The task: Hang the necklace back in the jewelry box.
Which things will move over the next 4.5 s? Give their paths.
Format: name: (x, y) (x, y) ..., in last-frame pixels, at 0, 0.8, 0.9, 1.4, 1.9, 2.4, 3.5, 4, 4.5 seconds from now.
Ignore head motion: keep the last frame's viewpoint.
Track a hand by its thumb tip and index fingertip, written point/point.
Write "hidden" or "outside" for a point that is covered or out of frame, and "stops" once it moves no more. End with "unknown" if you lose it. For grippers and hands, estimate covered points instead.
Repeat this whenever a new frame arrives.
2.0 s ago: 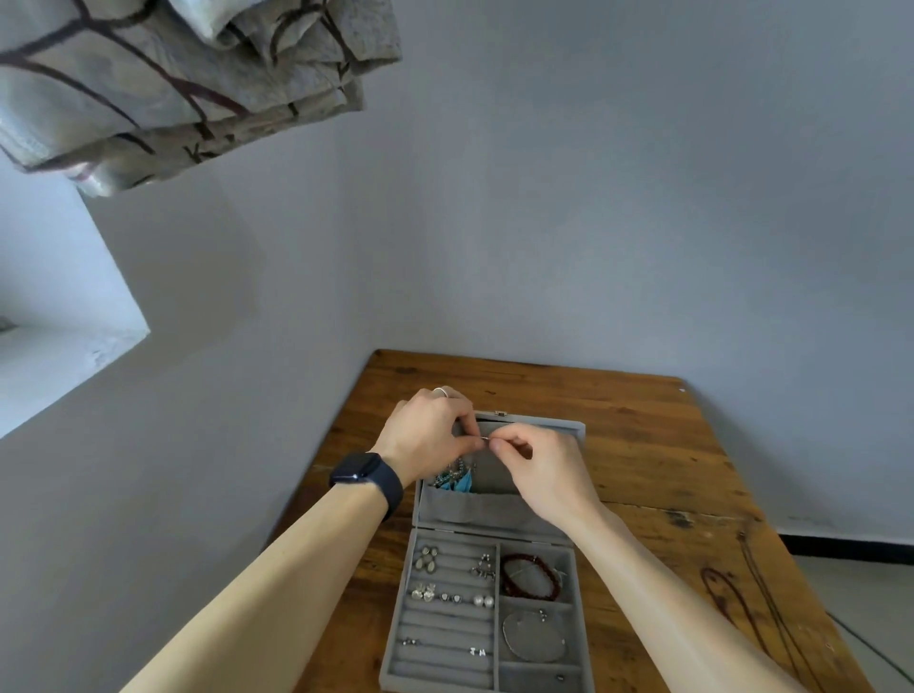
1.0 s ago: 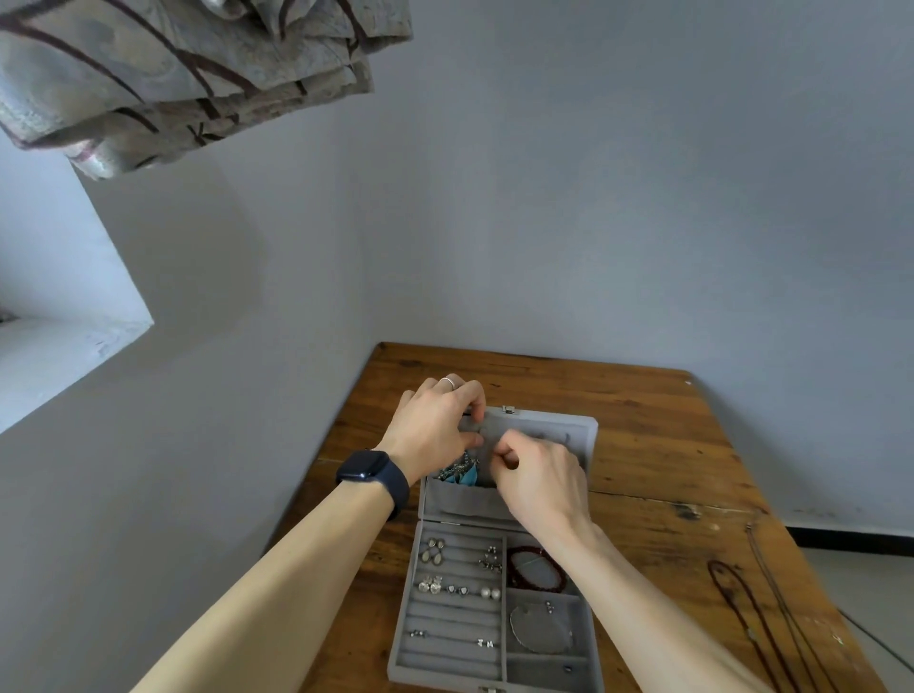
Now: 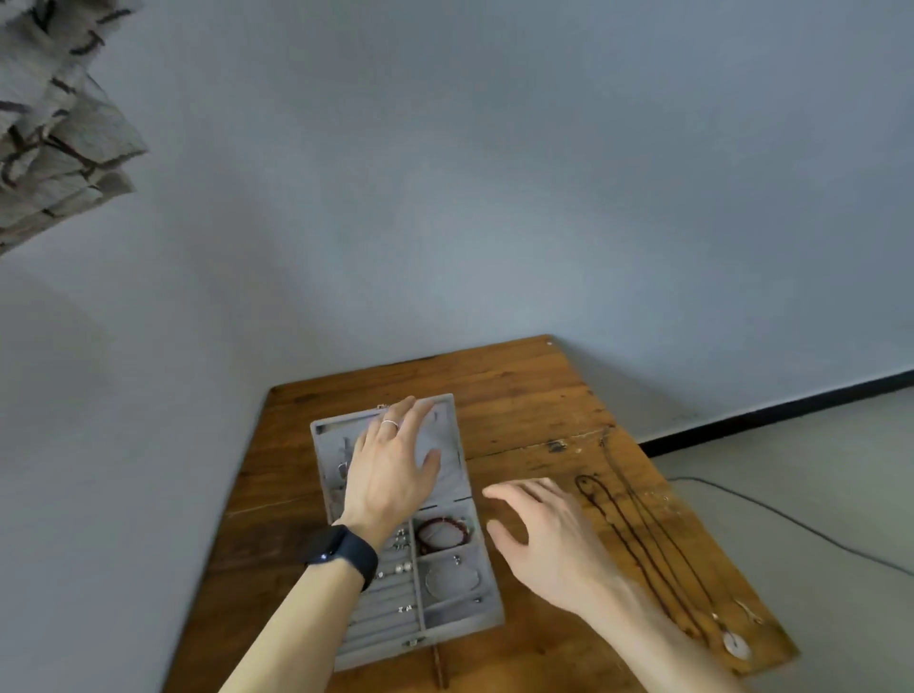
red cord necklace: (638, 554) (638, 554) (638, 554) (626, 548) (622, 540) (628, 527) (412, 510) (381, 464) (372, 425)
left hand: (438, 448)/(429, 396) (633, 611)/(603, 549) (632, 611)/(602, 549) (632, 611)/(599, 550) (632, 610)/(602, 549) (688, 550)/(700, 579) (365, 427)/(369, 433) (253, 421)/(261, 430) (308, 359)/(309, 349)
right hand: (490, 517)/(482, 484) (708, 669)/(717, 651) (698, 665)/(709, 650) (700, 644)/(703, 647) (685, 616)/(696, 620) (705, 567)/(706, 581) (512, 544)/(505, 543) (436, 464)/(437, 465) (410, 459)/(416, 456)

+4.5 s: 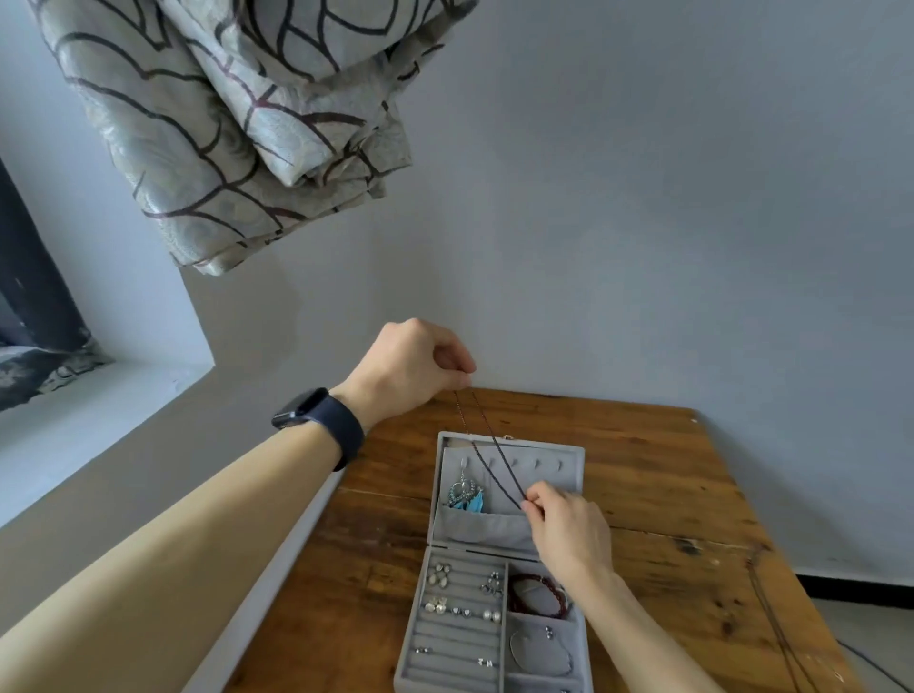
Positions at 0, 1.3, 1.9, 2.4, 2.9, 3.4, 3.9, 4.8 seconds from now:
red cord necklace: (494, 454) (512, 485) (498, 484) (509, 488) stops
brown cord necklace with white pendant: (778, 622) (778, 622) (778, 622) (778, 622) (778, 622) (778, 622) (778, 622) (750, 662)
left hand: (466, 377)/(469, 368) (515, 454)/(525, 442) (510, 449)/(501, 445) (510, 467)/(504, 445) (558, 459)/(560, 416) outside/(745, 635) outside (831, 667)/(847, 673)
right hand: (523, 503)/(529, 501) (520, 463)/(513, 455) (524, 462)/(526, 461) (527, 504)/(531, 497) (602, 509)/(590, 485) outside outside outside

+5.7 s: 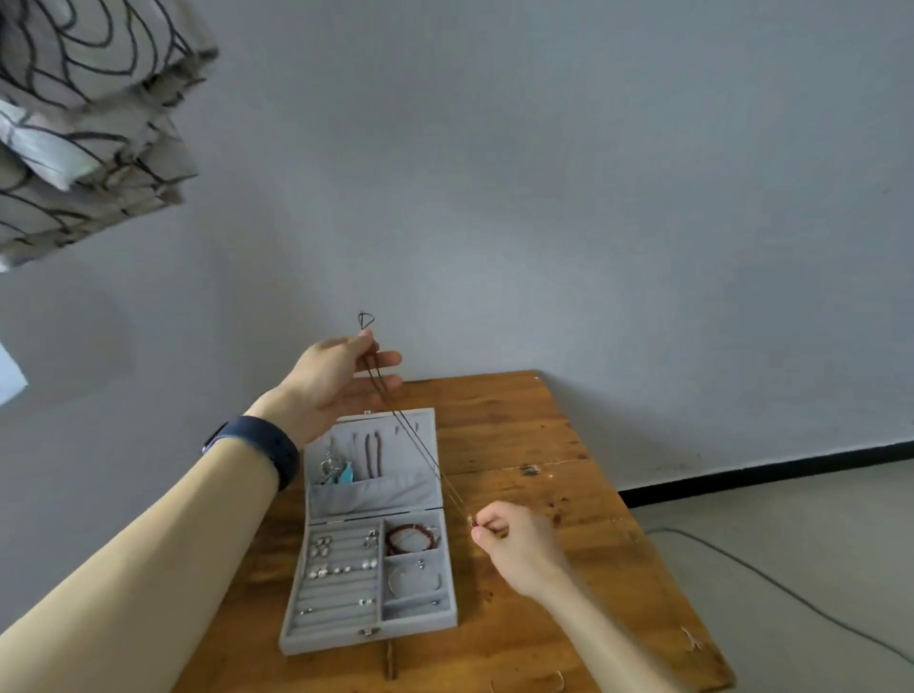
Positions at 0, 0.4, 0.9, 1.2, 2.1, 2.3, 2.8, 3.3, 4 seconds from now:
brown cord necklace with white pendant: (414, 433) (368, 392) (392, 415) (405, 407) (402, 432) (408, 416) (400, 433) (401, 446) (396, 449)
left hand: (370, 331)/(381, 347) (307, 286)/(322, 312) (369, 333)/(374, 357) (378, 321)/(386, 341) (399, 379)/(401, 392) (399, 364)/(402, 379) (381, 387)/(382, 396) (397, 413)/(394, 416) (392, 423)/(386, 421)
right hand: (475, 523)/(470, 516) (396, 456)/(396, 450) (396, 467)/(402, 470) (394, 469)/(402, 460) (414, 420)/(428, 403) (394, 417)/(390, 402) (400, 443)/(403, 460) (404, 459)/(406, 464) (404, 427)/(398, 413)

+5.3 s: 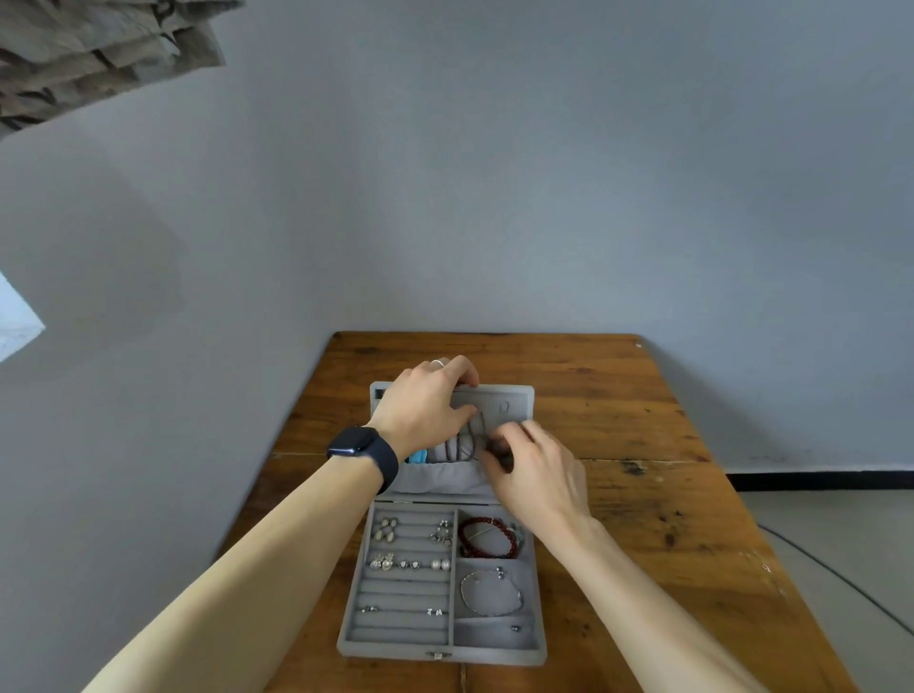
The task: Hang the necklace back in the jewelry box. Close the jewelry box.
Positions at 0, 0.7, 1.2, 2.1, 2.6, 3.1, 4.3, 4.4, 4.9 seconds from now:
small silver drop earring: hidden hidden hidden outside outside outside outside outside (613, 629)
small silver drop earring: hidden hidden hidden outside outside outside outside outside (712, 668)
gray jewelry box: (447, 516) (447, 516) (448, 513) (452, 498) (451, 496) stops
left hand: (473, 402)/(474, 375) (437, 390)/(444, 353) (414, 402)/(408, 374) (389, 395)/(390, 365) (394, 410)/(378, 377) (351, 493)/(346, 453) outside outside (613, 625)/(612, 623)
right hand: (487, 455)/(496, 443) (487, 449)/(493, 440) (489, 475)/(489, 460) (501, 481)/(494, 453) (502, 480)/(494, 452) (451, 596)/(444, 562) outside outside (715, 679)/(705, 666)

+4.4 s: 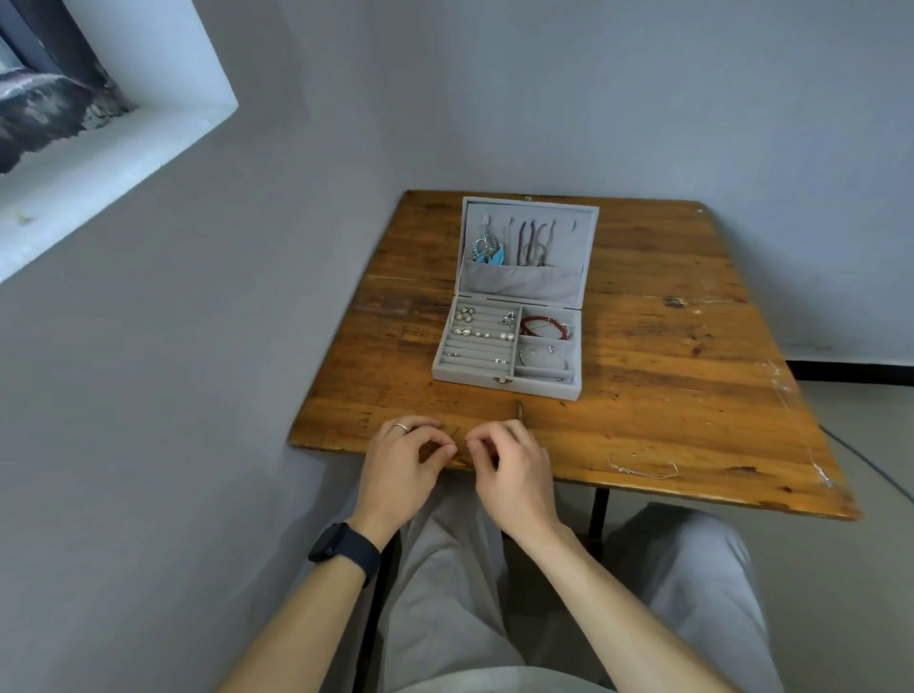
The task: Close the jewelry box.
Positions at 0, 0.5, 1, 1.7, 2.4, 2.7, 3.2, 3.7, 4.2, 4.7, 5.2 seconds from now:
fine silver chain with silver pendant: (800, 426) (800, 426) (800, 426) (800, 426) (800, 426) (800, 426) (795, 448) (911, 445) (911, 391) (878, 372) (874, 376)
small silver drop earring: (454, 450) (638, 379) (694, 291) (701, 271) stops
small silver drop earring: (467, 443) (711, 398) (748, 307) (713, 270) stops
left hand: (452, 445)/(452, 441) (640, 372)/(639, 374) (697, 284)/(693, 288) (701, 267)/(698, 268) (731, 350)/(734, 339) (795, 404)/(788, 376) (801, 424)/(799, 400) (872, 410)/(855, 409) (899, 384)/(899, 352) (905, 380)/(895, 386) outside/(892, 405)
right hand: (474, 446)/(469, 443) (713, 404)/(707, 399) (753, 312)/(746, 314) (721, 271)/(715, 271) (840, 455)/(852, 434) (833, 493)/(846, 482) (829, 486)/(841, 490) outside outside outside outside/(913, 356)

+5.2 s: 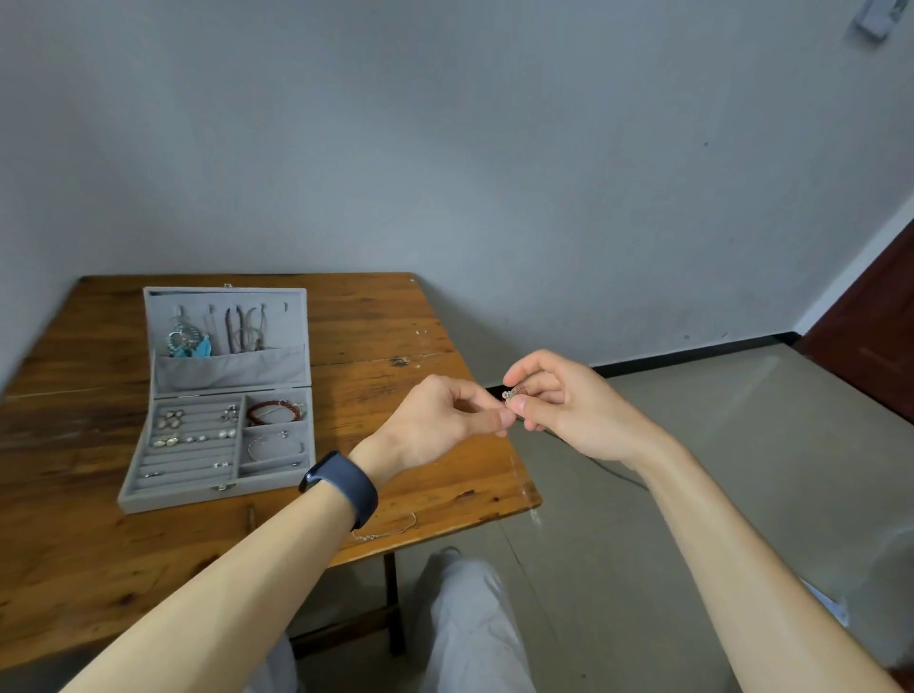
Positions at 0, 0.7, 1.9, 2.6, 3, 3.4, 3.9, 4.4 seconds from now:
fine silver chain with silver pendant: (507, 400) (464, 418) (450, 378) (442, 375) (433, 365) (426, 359) (421, 382) (412, 367)
left hand: (514, 413)/(508, 423) (415, 357)/(417, 374) (472, 286)/(466, 302) (467, 285)/(463, 301) (453, 287)/(450, 301) (422, 290)/(420, 303) (389, 347)/(393, 353) (379, 337)/(375, 342)
right hand: (513, 400)/(507, 386) (507, 445)/(494, 439) (479, 415)/(472, 407) (468, 367)/(433, 370) (451, 363)/(436, 362) (457, 379)/(454, 370) (466, 369)/(466, 363) (456, 349)/(452, 340)

